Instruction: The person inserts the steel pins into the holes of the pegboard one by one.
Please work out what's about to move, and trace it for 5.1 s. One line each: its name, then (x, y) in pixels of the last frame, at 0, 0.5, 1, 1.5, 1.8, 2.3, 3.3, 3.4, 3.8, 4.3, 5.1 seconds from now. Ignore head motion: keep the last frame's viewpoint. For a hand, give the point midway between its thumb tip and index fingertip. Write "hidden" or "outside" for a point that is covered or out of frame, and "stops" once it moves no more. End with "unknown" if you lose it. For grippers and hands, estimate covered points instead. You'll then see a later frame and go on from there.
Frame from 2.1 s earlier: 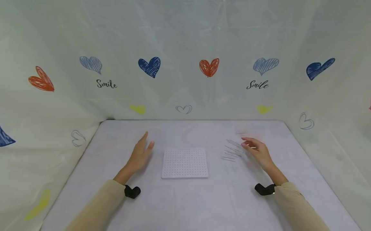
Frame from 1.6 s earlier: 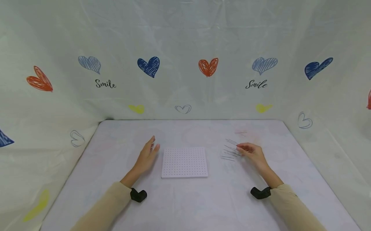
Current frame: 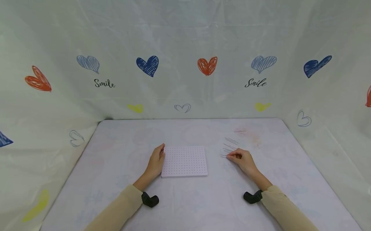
thin steel pin: (226, 158) (226, 158) (226, 158) (226, 158) (226, 158) (226, 155) (229, 149) (229, 149) (228, 150) (222, 152) (206, 148)
right hand: (227, 158) (226, 158) (225, 159) (226, 159) (226, 159) (226, 157) (229, 152) (229, 151) (228, 151) (223, 150) (208, 146)

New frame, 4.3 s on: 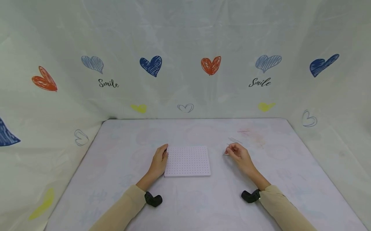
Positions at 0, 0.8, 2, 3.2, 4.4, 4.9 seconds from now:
thin steel pin: (225, 152) (210, 148) (185, 152) (174, 155) stops
right hand: (226, 151) (211, 146) (186, 150) (171, 154) (172, 155) (184, 149)

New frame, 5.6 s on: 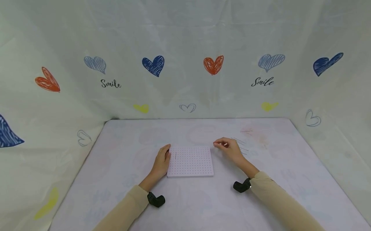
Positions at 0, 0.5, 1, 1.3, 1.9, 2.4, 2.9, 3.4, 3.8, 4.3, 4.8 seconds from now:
right hand: (213, 145) (227, 148) (231, 154) stops

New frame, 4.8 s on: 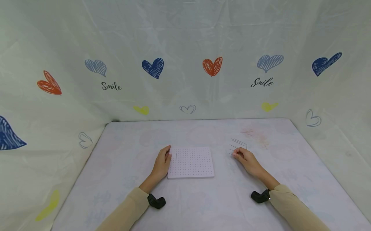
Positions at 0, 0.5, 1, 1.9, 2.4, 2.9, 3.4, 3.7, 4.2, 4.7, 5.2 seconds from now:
thin steel pin: (233, 154) (233, 153) (233, 152) (233, 150) (231, 148) (226, 149) (218, 151) (212, 151) (202, 152) (192, 153) (183, 155)
right hand: (233, 156) (233, 156) (233, 155) (234, 151) (230, 149) (226, 148) (218, 147) (212, 147) (202, 148) (191, 150) (181, 153)

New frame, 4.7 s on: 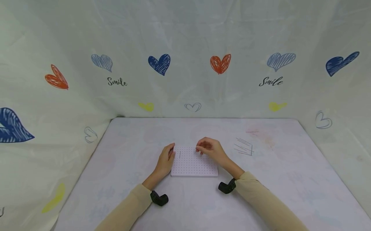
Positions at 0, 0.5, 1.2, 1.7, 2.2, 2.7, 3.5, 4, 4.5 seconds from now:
thin steel pin: (196, 151) (187, 153) (183, 155) stops
right hand: (195, 148) (185, 151) (181, 154) (180, 156) (183, 155) (191, 152) (212, 145) (227, 143) (238, 147)

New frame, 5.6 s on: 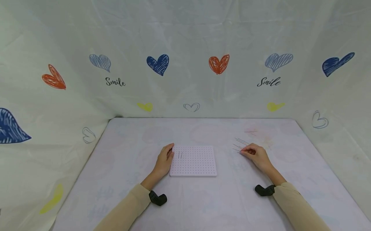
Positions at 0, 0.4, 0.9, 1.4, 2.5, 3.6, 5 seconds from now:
thin steel pin: (242, 153) (242, 153) (241, 153) (241, 153) (242, 150) (248, 147) (241, 150)
right hand: (241, 153) (241, 154) (241, 154) (241, 154) (243, 151) (248, 147) (242, 147)

